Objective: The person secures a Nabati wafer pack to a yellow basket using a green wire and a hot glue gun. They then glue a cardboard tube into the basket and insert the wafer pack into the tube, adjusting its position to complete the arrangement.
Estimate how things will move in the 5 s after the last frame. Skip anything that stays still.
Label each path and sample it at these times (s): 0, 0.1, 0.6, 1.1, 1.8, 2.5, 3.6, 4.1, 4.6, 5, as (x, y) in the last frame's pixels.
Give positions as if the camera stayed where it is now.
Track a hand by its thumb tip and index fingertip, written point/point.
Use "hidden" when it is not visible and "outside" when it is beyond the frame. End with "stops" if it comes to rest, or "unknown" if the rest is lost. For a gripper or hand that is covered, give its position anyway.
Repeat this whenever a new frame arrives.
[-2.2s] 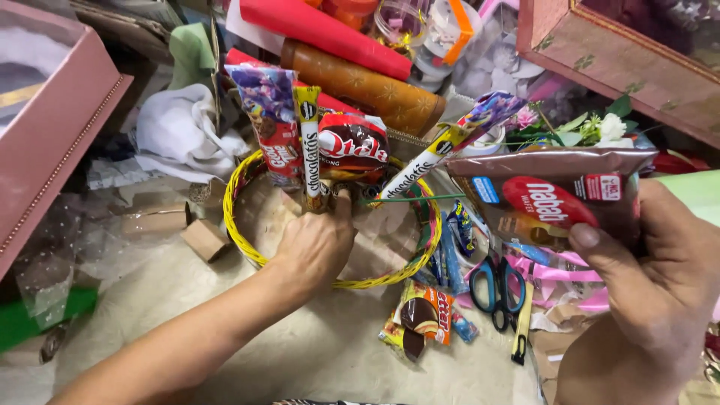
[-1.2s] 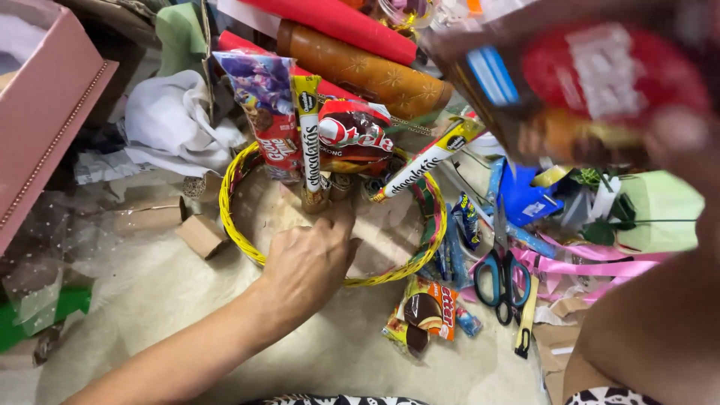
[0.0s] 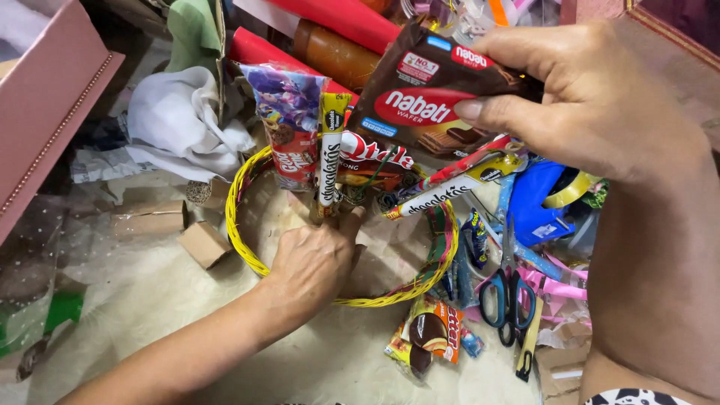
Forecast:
brown Nabati wafer pack on green wire: (436, 99) (436, 102) (432, 116) (423, 129) (423, 131) (425, 131) (429, 158) (433, 149) (429, 156) (421, 161)
left hand: (349, 241)/(355, 210) (346, 241)/(355, 207) (344, 241)/(357, 203) (341, 239)/(357, 201) (352, 238)/(358, 197) (345, 212)/(345, 205) (353, 205)/(347, 201) (351, 200)/(347, 188) (344, 197)/(341, 203) (348, 207)/(343, 205)
right hand: (461, 109)/(478, 103) (460, 113)/(482, 109) (458, 125)/(467, 114) (453, 139)/(447, 110) (451, 141)/(441, 110) (457, 139)/(446, 110) (467, 165)/(447, 142) (465, 155)/(450, 133) (458, 161)/(448, 139) (450, 169)/(437, 147)

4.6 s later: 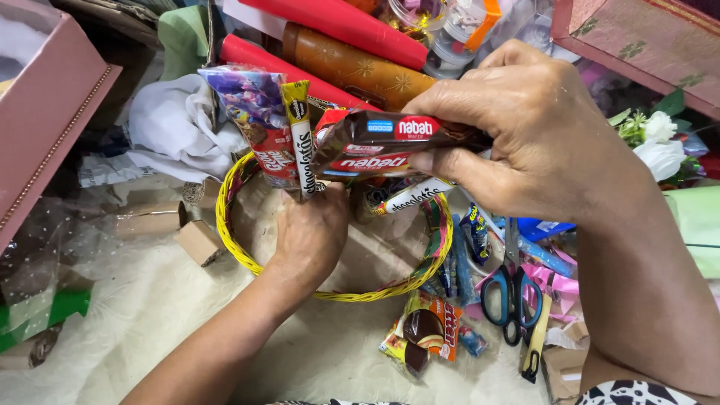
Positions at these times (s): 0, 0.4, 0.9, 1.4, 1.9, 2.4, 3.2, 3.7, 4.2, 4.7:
brown Nabati wafer pack on green wire: (388, 149) (380, 154) (380, 145) (377, 150) (391, 122) (398, 124) (398, 128) stops
left hand: (335, 196)/(334, 202) (338, 205)/(334, 204) (357, 203)/(342, 184) (350, 198)/(343, 187) (337, 203)/(337, 203) (338, 203)/(337, 196) (338, 203)/(336, 197) (336, 198)/(338, 202) (347, 205)/(339, 201) (349, 190)/(343, 196)
right hand: (418, 152)/(405, 130) (410, 161)/(395, 139) (412, 154)/(391, 133) (401, 159)/(388, 135) (413, 133)/(415, 107) (424, 131)/(414, 101) (430, 135)/(415, 97) (427, 134)/(418, 103) (424, 138)/(412, 104) (423, 136)/(412, 111)

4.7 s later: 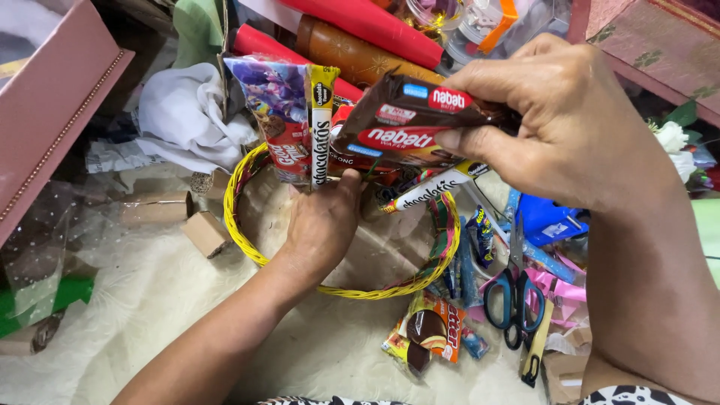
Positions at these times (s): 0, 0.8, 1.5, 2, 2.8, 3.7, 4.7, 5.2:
brown Nabati wafer pack on green wire: (414, 127) (401, 126) (399, 112) (403, 131) (397, 126) (414, 148) (410, 169) (401, 152)
left hand: (358, 187)/(351, 192) (369, 182)/(356, 181) (367, 185)/(353, 185) (360, 187)/(357, 177) (358, 192)/(354, 197) (371, 189)/(363, 187) (356, 201)/(379, 165) (365, 187)/(378, 174)
right hand: (444, 135)/(434, 109) (434, 134)/(430, 110) (434, 121)/(425, 94) (429, 142)/(419, 112) (423, 140)/(412, 106) (448, 161)/(431, 122) (459, 166)/(420, 144) (434, 158)/(420, 131)

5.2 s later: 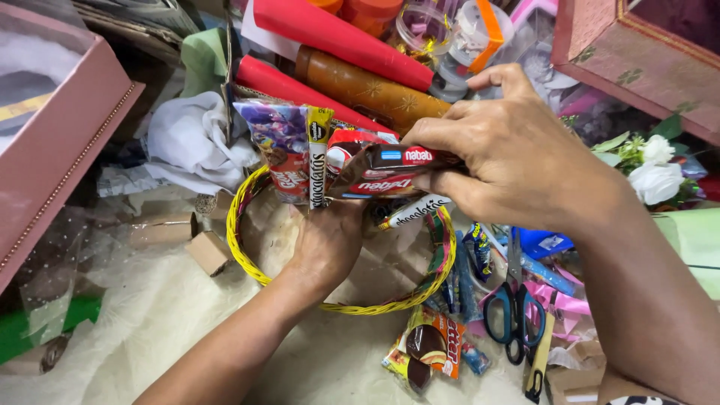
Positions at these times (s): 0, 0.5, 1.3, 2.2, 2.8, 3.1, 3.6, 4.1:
brown Nabati wafer pack on green wire: (388, 172) (386, 148) (372, 144) (374, 131) (377, 131) (380, 128) (384, 123) (383, 118)
left hand: (360, 205)/(373, 193) (368, 199)/(355, 197) (357, 193)/(353, 190) (355, 203)/(343, 196) (172, 14)/(264, 58) (281, 78)/(333, 64) (321, 106)/(372, 108) (337, 102)/(367, 130)
right hand: (419, 178)/(405, 153) (423, 156)/(428, 146) (408, 149)/(421, 137) (397, 141)/(425, 120) (410, 136)/(405, 116) (414, 130)/(406, 115) (417, 129)/(405, 107) (405, 130)/(389, 93)

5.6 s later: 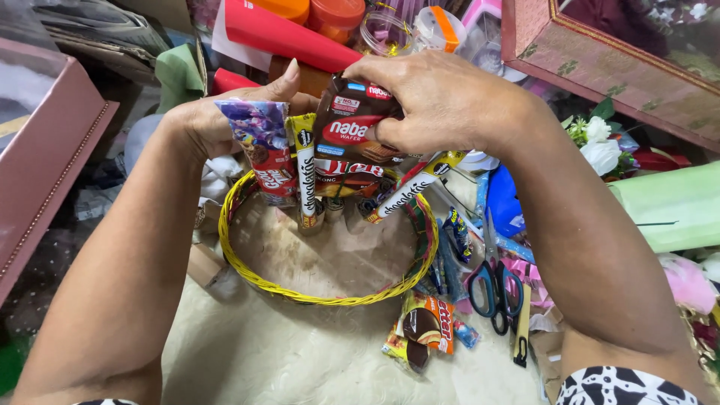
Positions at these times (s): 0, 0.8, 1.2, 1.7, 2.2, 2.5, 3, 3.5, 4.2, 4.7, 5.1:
brown Nabati wafer pack on green wire: (359, 124) (358, 126) (364, 131) (373, 134) (354, 127) (353, 125) (348, 121) stops
left hand: (300, 62)/(338, 121) (290, 63)/(338, 112) (284, 58)/(346, 104) (273, 55)/(331, 101) (258, 55)/(325, 102) (199, 35)/(299, 69) (352, 239)/(354, 223) (327, 225)/(344, 174) (338, 216)/(338, 169) (328, 220)/(338, 170) (325, 223)/(335, 172)
right hand: (385, 129)/(349, 86) (380, 133)/(346, 86) (379, 137)/(340, 98) (410, 126)/(419, 117) (378, 124)/(390, 108) (371, 123)/(394, 104) (366, 118)/(382, 99) (366, 133)/(382, 102) (365, 133)/(382, 102) (358, 133)/(382, 105) (354, 132)/(342, 86)

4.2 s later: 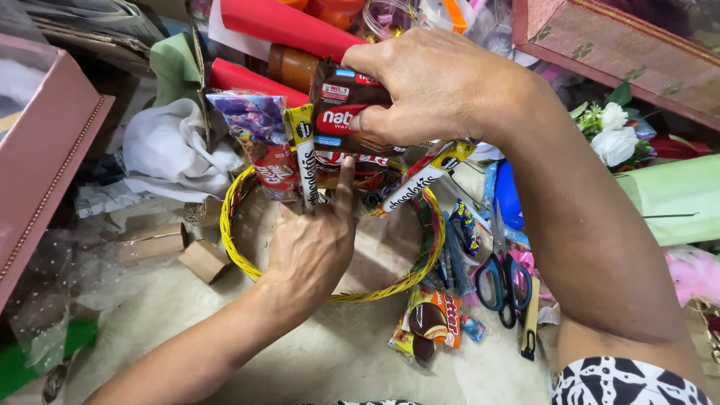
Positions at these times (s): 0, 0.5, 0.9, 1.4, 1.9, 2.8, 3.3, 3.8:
brown Nabati wafer pack on green wire: (354, 113) (354, 112) (355, 110) (368, 109) stops
strip of clear adhesive tape: hidden hidden hidden hidden hidden (557, 187) (544, 210) (539, 210)
left hand: (344, 210)/(343, 162) (334, 214)/(344, 164) (331, 218)/(341, 165) (331, 215)/(344, 163) (338, 214)/(344, 165) (323, 219)/(341, 163) (347, 218)/(343, 161) (333, 217)/(342, 163)
right hand: (372, 125)/(389, 92) (365, 125)/(389, 95) (360, 124)/(348, 76) (434, 87)/(492, 107) (594, 214)/(579, 210) (555, 190)/(557, 198) (542, 216)/(535, 224) (537, 210)/(535, 227)

